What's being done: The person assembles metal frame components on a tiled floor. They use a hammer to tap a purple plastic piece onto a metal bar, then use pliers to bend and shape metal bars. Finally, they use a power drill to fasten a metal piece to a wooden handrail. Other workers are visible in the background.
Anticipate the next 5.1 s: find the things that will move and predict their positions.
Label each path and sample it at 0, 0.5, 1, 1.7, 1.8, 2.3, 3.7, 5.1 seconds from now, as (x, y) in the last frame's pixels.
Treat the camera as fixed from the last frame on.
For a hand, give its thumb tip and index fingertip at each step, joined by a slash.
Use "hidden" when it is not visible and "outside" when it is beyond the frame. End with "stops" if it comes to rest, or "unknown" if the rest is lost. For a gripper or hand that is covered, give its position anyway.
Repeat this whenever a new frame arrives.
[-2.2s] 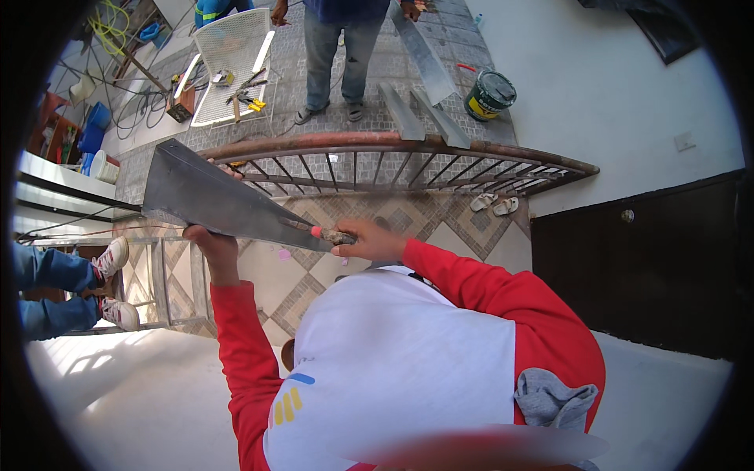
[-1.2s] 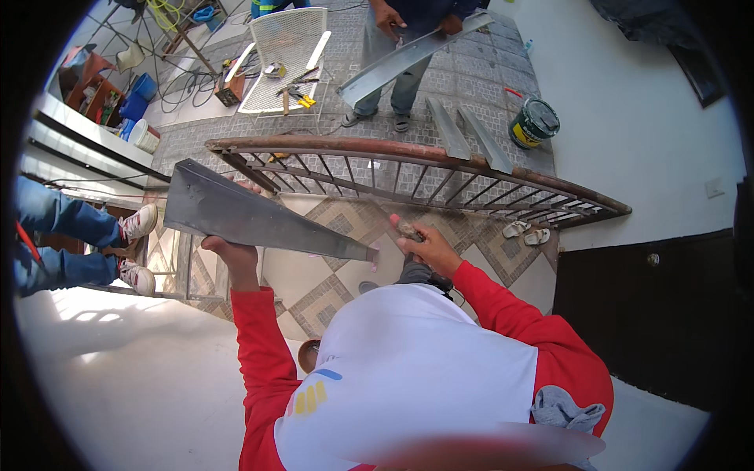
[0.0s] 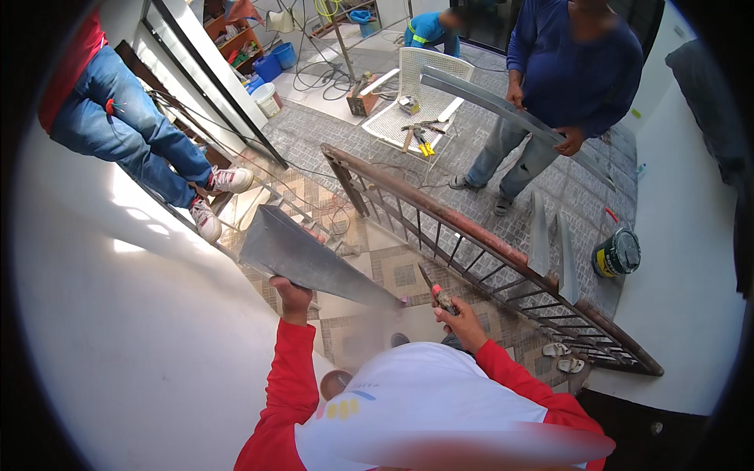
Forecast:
long grey metal channel: (306, 261) (331, 258) (320, 266) (292, 263) (291, 258) (297, 234) (329, 240) (289, 252)
red-handled pliers: (437, 291) (458, 257) (456, 259) (445, 271) (439, 274) (381, 282) (393, 262) (390, 283)
left hand: (267, 286)/(296, 226) (286, 281)/(299, 224) (281, 296)/(294, 235) (276, 295)/(283, 237) (271, 287)/(284, 232) (264, 251)/(294, 214) (306, 224)/(314, 218) (256, 275)/(284, 227)
right hand: (435, 310)/(436, 307) (459, 276)/(460, 276) (459, 278)/(460, 278) (446, 294)/(448, 286) (442, 298)/(444, 289) (396, 307)/(389, 291) (402, 286)/(401, 277) (406, 309)/(398, 293)

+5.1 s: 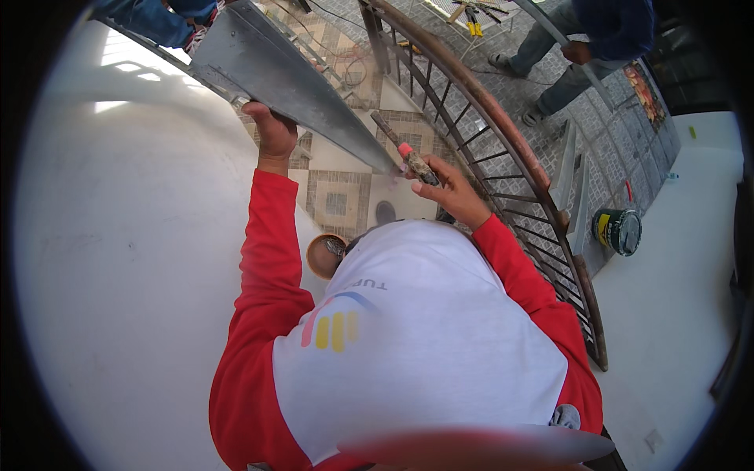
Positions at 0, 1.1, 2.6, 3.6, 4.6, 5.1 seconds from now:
long grey metal channel: (289, 88) (342, 70) (356, 51) (370, 56) (374, 51) (382, 52)
red-handled pliers: (405, 151) (405, 123) (410, 122) (409, 133) (428, 114) (433, 124)
left hand: (236, 115)/(289, 58) (300, 106)/(345, 72) (362, 30)/(343, 28) (380, 59)/(365, 41) (382, 61)/(362, 44) (393, 61)/(373, 43)
right hand: (415, 188)/(411, 166) (419, 168)/(418, 137) (412, 156)/(414, 132) (423, 162)/(408, 151) (455, 137)/(448, 122) (441, 153)/(434, 135)

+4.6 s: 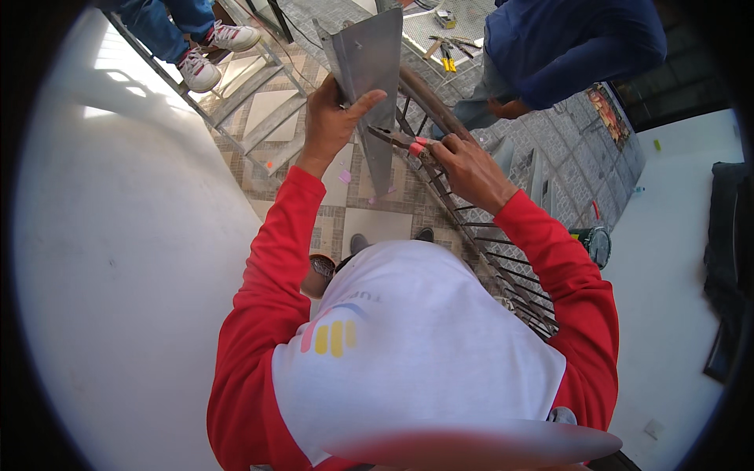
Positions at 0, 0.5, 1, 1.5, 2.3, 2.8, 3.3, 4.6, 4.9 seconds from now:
long grey metal channel: (375, 85) (382, 86) (383, 81) (384, 79) (378, 78) (382, 82) (373, 81) (409, 107) (409, 107)
red-handled pliers: (416, 145) (420, 154) (407, 166) (408, 163) (415, 152) (433, 132) (443, 136) (408, 175) (408, 177)
left hand: (382, 94)/(363, 77) (392, 95)/(373, 77) (393, 90)/(374, 71) (393, 93)/(373, 76) (392, 87)/(372, 71) (395, 95)/(376, 77) (382, 90)/(365, 75) (405, 107)/(396, 89) (407, 109)/(396, 87)
right hand: (440, 166)/(433, 152) (427, 181)/(422, 165) (417, 188)/(404, 175) (429, 163)/(407, 158) (430, 169)/(427, 162) (454, 143)/(441, 129) (454, 164)/(449, 151) (419, 191)/(399, 185) (403, 198)/(400, 206)

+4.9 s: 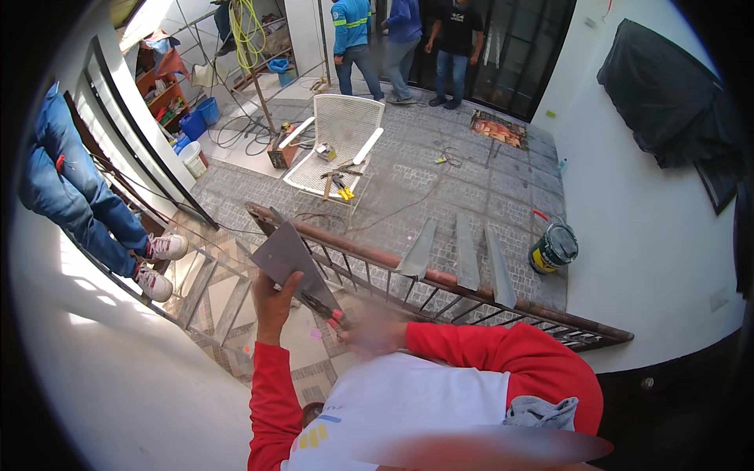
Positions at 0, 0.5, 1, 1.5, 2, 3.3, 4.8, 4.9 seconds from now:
long grey metal channel: (300, 271) (293, 260) (294, 262) (297, 263) (292, 258) (282, 265) (268, 253) (273, 252)
red-handled pliers: (336, 318) (341, 313) (340, 318) (341, 316) (344, 323) (327, 314) (330, 303) (328, 301)
left hand: (299, 273)/(285, 260) (298, 268)/(283, 256) (302, 272)/(285, 257) (302, 274)/(288, 259) (296, 264)/(281, 253) (287, 270)/(273, 256) (274, 255)/(257, 248) (278, 251)/(261, 247)
right hand: (340, 335)/(342, 342) (346, 331)/(346, 329) (352, 320)/(346, 313) (355, 326)/(357, 321) (365, 337)/(362, 331) (338, 330)/(325, 330) (347, 325)/(338, 308) (346, 324)/(340, 309)

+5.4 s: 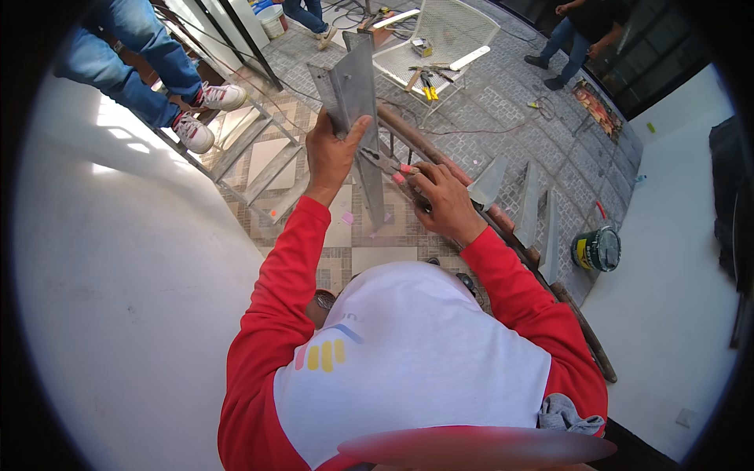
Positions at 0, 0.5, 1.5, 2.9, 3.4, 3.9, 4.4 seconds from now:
long grey metal channel: (359, 120) (359, 127) (357, 118) (374, 130) (371, 128) (382, 139) (380, 129)
red-handled pliers: (401, 173) (402, 168) (404, 168) (418, 160) (405, 187) (402, 204) (414, 176)
left hand: (367, 119)/(347, 108) (361, 116)/(341, 105) (366, 116)/(342, 105) (381, 136)/(362, 116) (376, 130)/(356, 113) (382, 140)/(365, 122) (386, 126)/(366, 110)
right hand: (416, 200)/(414, 188) (416, 195)/(414, 175) (418, 195)/(420, 183) (441, 174)/(442, 161) (421, 202)/(404, 200) (412, 226)/(396, 229) (434, 195)/(432, 188)

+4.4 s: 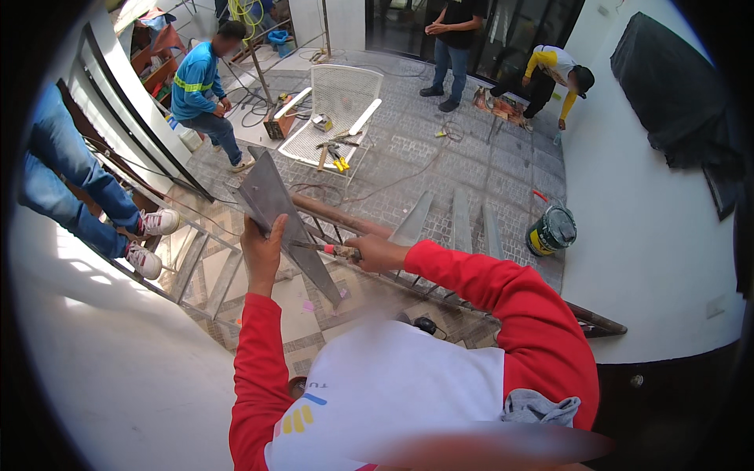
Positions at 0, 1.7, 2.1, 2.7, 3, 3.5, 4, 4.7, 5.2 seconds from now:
long grey metal channel: (283, 221) (269, 201) (265, 197) (277, 213) (271, 213) (254, 217) (240, 223) (237, 228) (200, 256)
red-handled pliers: (330, 250) (314, 262) (322, 279) (332, 258) (317, 262) (313, 257) (312, 255) (285, 281) (349, 301)
left hand: (285, 217)/(267, 208) (273, 204)/(254, 196) (266, 196)/(248, 191) (276, 209)/(268, 200) (273, 204)/(262, 203) (259, 210)/(248, 214) (248, 214)/(236, 219) (240, 220)/(226, 225) (200, 257)/(194, 254)
right hand: (352, 260)/(349, 254) (328, 277)/(328, 281) (333, 302)/(336, 307) (348, 289)/(341, 273) (335, 285)/(330, 270) (321, 288)/(320, 271) (299, 293)/(303, 276) (293, 313)/(291, 289) (352, 327)/(353, 309)

